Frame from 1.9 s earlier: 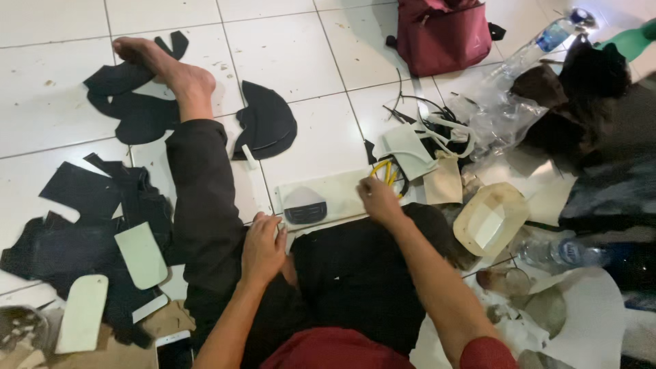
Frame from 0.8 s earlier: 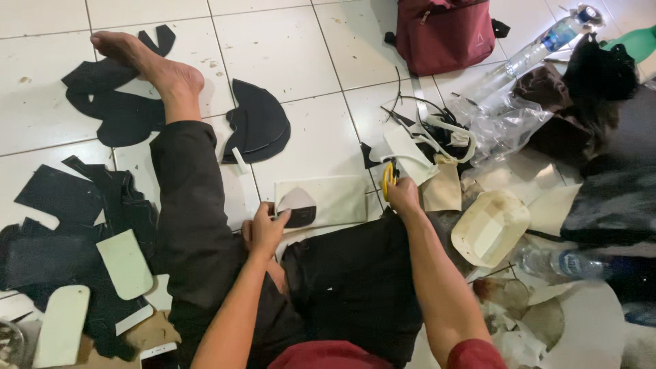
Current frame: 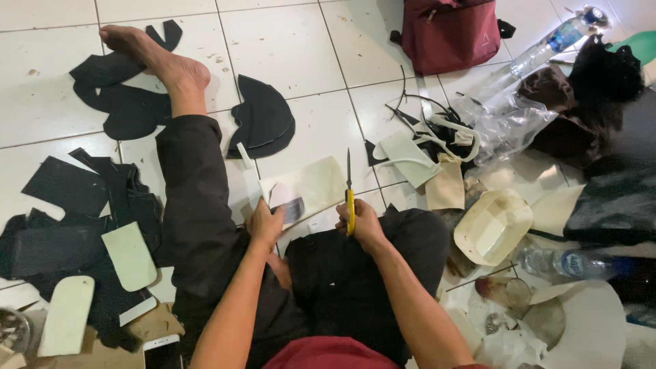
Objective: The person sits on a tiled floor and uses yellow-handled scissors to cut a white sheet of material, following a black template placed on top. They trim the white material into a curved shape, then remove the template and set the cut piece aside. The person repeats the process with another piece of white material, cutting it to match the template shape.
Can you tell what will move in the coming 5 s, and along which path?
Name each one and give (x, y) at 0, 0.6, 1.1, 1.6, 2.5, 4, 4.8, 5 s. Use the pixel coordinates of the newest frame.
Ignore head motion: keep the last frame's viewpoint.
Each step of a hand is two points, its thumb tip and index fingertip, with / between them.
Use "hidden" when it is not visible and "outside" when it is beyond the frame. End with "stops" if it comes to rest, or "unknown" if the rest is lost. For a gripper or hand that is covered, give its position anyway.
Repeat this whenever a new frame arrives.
yellow-handled scissors: (350, 199) (346, 202) (364, 204) (318, 261) (327, 257) (326, 253) (347, 234) (336, 247)
black and grey template: (286, 204) (293, 210) (287, 220) (239, 209) (258, 215) (279, 242) (292, 231) (268, 225)
white sheet of material: (303, 192) (309, 185) (310, 177) (263, 153) (292, 171) (302, 220) (294, 217) (270, 215)
left hand: (283, 205)/(272, 201) (301, 214)/(288, 197) (291, 226)/(277, 206) (237, 217)/(220, 186) (253, 222)/(244, 187) (280, 247)/(283, 239) (293, 256)/(290, 221) (278, 236)/(273, 215)
right hand: (335, 208)/(341, 210) (309, 208)/(327, 211) (320, 210)/(329, 199) (318, 279)/(296, 264) (323, 263)/(326, 275) (320, 265)/(305, 249) (318, 238)/(315, 234) (320, 250)/(319, 259)

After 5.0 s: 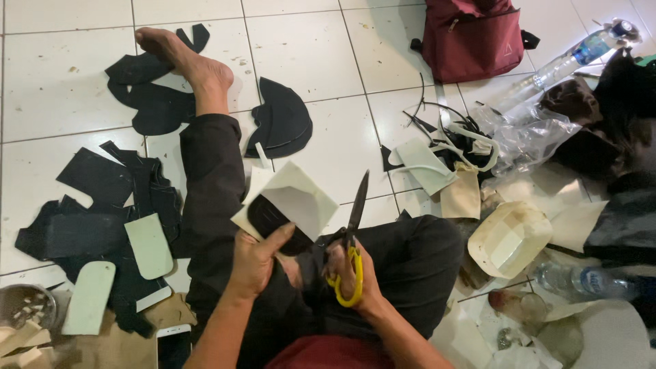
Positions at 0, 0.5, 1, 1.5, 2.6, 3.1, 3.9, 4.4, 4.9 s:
yellow-handled scissors: (348, 244) (331, 264) (328, 256) (330, 256) (326, 256) (328, 249) (330, 252) stops
black and grey template: (284, 217) (267, 201) (279, 204) (283, 203) (277, 203) (285, 208) (288, 213) (292, 214) (286, 212)
white sheet of material: (286, 208) (268, 191) (281, 191) (284, 191) (278, 191) (288, 199) stops
left hand: (293, 228)/(289, 208) (273, 211)/(266, 186) (290, 213)/(282, 191) (293, 215)/(284, 189) (285, 210)/(282, 189) (289, 214)/(291, 198) (291, 218)/(289, 196) (295, 220)/(295, 203) (289, 217)/(290, 199)
right hand: (333, 245)/(332, 255) (329, 278)/(303, 258) (323, 267)/(312, 267) (322, 262)/(314, 270) (319, 270)/(307, 267) (325, 253)/(312, 275) (329, 253)/(301, 263) (327, 253)/(298, 244) (329, 256)/(324, 271)

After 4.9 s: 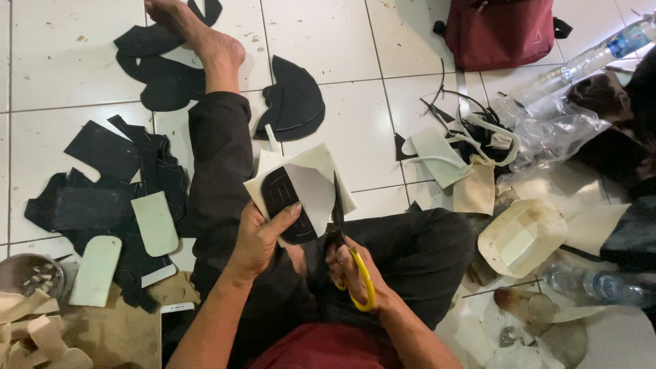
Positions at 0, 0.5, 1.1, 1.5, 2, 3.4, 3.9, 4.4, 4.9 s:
yellow-handled scissors: (343, 242) (343, 246) (355, 244) (347, 251) (355, 250) (350, 235) (346, 243) (347, 244) (349, 239)
black and grey template: (297, 201) (294, 201) (296, 208) (292, 210) (294, 224) (292, 201) (299, 202) (295, 202) (301, 210)
white sheet of material: (301, 192) (297, 194) (299, 203) (296, 206) (299, 216) (292, 195) (299, 196) (294, 196) (301, 205)
left hand: (300, 206)/(302, 187) (293, 204)/(300, 198) (293, 208)/(302, 193) (291, 204)/(296, 193) (296, 217)/(290, 222) (301, 205)/(284, 197) (301, 209)/(297, 190) (297, 208)/(293, 190) (314, 218)/(303, 201)
right hand: (339, 247)/(332, 262) (340, 259)/(322, 256) (345, 251)/(348, 262) (337, 262)/(339, 267) (354, 269)/(353, 269) (349, 252)/(320, 248) (329, 256)/(320, 236) (337, 249)/(339, 264) (347, 257)/(328, 234)

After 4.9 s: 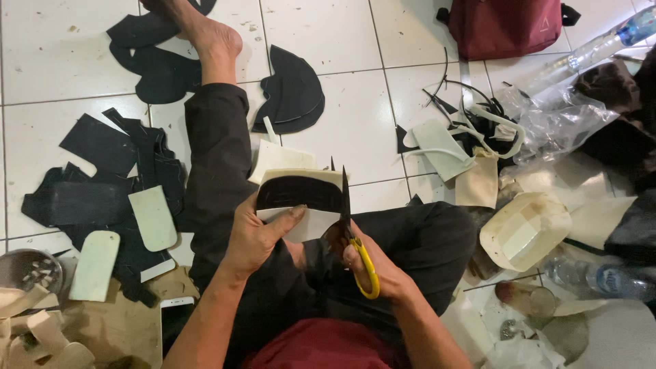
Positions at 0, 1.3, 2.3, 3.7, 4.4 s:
yellow-handled scissors: (350, 234) (345, 251) (340, 243) (375, 236) (404, 205)
black and grey template: (299, 205) (283, 210) (295, 196) (291, 209) hidden
white sheet of material: (299, 200) (285, 207) (297, 195) (289, 209) (343, 209)
left hand: (313, 213)/(302, 196) (289, 197)/(288, 200) (295, 197)/(291, 183) (299, 210)/(295, 196) (355, 246)/(348, 205)
right hand: (347, 253)/(328, 229) (337, 265)/(339, 266) (331, 254)/(315, 235) (368, 245)/(374, 256) (356, 215)/(378, 213)

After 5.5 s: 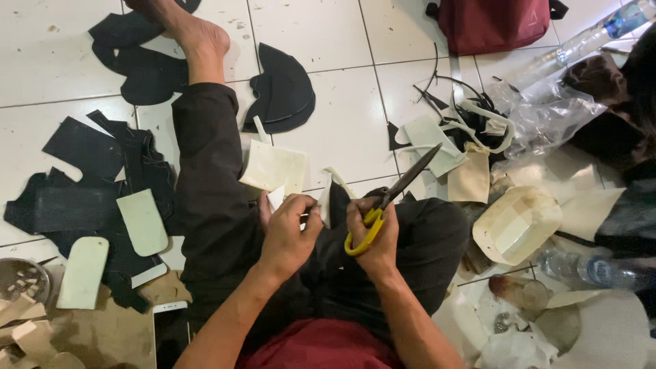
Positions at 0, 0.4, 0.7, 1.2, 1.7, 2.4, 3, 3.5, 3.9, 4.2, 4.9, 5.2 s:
yellow-handled scissors: (383, 205) (431, 182) (410, 154) (401, 149) (378, 179) (369, 201) (347, 222) (335, 246) stops
black and grey template: (337, 207) (378, 175) (368, 157) (357, 156) stops
white sheet of material: (324, 207) (287, 183) (291, 180) (298, 176) (304, 181) (322, 228) (272, 175) (253, 199) (262, 208) (266, 210) (279, 194) (282, 193)
left hand: (320, 210)/(317, 207) (254, 190)/(263, 188) (257, 187)/(264, 186) (264, 187)/(269, 184) (269, 192)/(276, 190) (270, 206)/(275, 193) (284, 189)/(265, 170) (266, 215)/(256, 188) (271, 223)/(265, 197) (271, 221)/(269, 198) (295, 212)/(289, 188) (299, 211)/(295, 187)
right hand: (351, 208)/(362, 206) (400, 177)/(411, 179) (386, 156)/(396, 158) (390, 161)/(397, 160) (357, 193)/(367, 185) (343, 237)/(355, 219) (334, 235)/(331, 239) (313, 261)/(321, 258) (309, 263)/(318, 259) (307, 266)/(317, 258) (326, 265)/(307, 242) (329, 262)/(308, 241)

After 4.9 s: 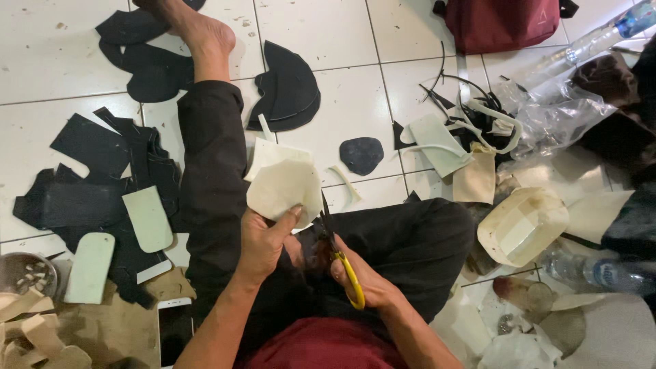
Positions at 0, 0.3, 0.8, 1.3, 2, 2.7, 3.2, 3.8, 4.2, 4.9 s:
yellow-handled scissors: (335, 250) (337, 248) (336, 243) (339, 242) (340, 245) (340, 242) (345, 235) (350, 233) (354, 235) (342, 236)
white sheet of material: (284, 192) (286, 190) (288, 189) (290, 189) (294, 191) (295, 190) (310, 202) (306, 203) stops
left hand: (299, 210)/(294, 186) (303, 208)/(300, 184) (306, 205)/(300, 182) (307, 205)/(302, 183) (304, 200)/(302, 181) (302, 196)/(299, 175) (316, 206)/(308, 191) (316, 207)/(311, 193) (318, 208)/(311, 195) (304, 192)/(298, 186)
right hand: (330, 263)/(311, 240) (333, 260)/(312, 238) (327, 254)/(326, 252) (328, 245)/(323, 247) (327, 245)/(334, 259) (328, 248)/(337, 259) (341, 251)/(323, 230) (340, 238)/(333, 242) (346, 240)/(340, 252) (339, 248)/(329, 247)

